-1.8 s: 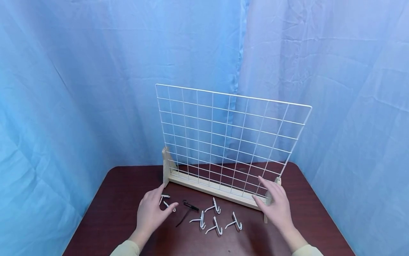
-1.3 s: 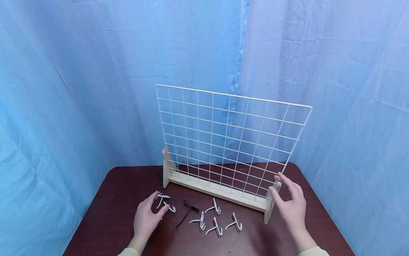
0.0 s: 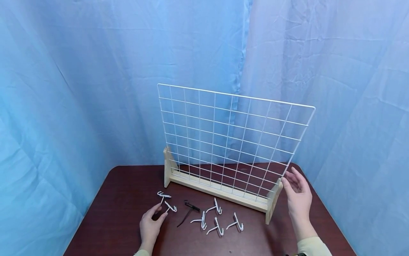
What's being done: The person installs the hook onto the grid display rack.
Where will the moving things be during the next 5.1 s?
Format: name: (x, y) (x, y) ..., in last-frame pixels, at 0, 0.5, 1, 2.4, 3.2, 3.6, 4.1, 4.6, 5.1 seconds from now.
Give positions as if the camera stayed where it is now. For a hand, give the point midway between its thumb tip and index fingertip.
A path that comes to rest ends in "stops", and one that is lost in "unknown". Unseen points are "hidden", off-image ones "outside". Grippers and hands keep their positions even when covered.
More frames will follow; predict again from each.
white metal hook: (170, 207) (170, 207) (170, 207) (169, 208) (170, 208) (172, 207) (174, 198) (176, 184) (178, 174)
left hand: (167, 206) (168, 208) (169, 208) (169, 209) (170, 209) (172, 205) (175, 196) (176, 182) (177, 174)

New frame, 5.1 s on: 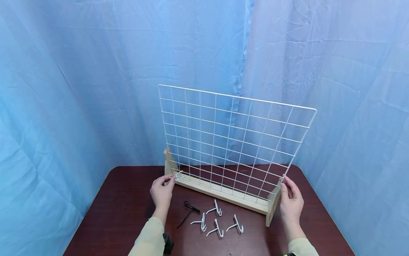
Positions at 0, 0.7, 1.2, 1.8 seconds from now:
white metal hook: (178, 175) (180, 157) (180, 143) (178, 132)
left hand: (177, 175) (179, 156) (179, 143) (177, 131)

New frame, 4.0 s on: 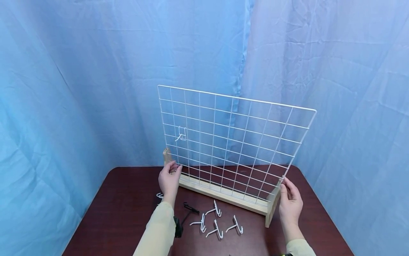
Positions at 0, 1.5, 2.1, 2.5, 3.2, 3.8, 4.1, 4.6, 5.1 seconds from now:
left hand: (182, 163) (170, 187) (165, 195) (163, 198) (164, 203) stops

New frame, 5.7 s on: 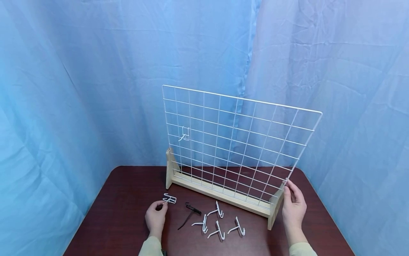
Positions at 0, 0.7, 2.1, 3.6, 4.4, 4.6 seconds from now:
white metal hook: (169, 199) (170, 197) (183, 173) (193, 149) (195, 137) (195, 135)
left hand: (169, 202) (170, 197) (182, 175) (191, 151) (194, 137) (194, 136)

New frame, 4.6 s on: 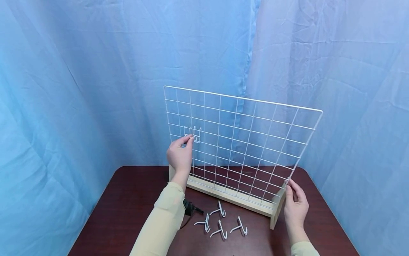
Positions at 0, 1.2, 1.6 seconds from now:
left hand: (195, 135) (198, 143) (198, 152)

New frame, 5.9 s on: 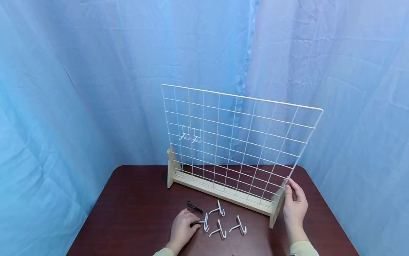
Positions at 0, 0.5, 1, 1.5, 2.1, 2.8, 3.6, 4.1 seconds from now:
white metal hook: (204, 222) (206, 222) (207, 221) (207, 217) (209, 206) (208, 181) (207, 157) (208, 148)
left hand: (203, 221) (203, 221) (205, 219) (206, 216) (209, 204) (206, 180) (206, 159) (207, 149)

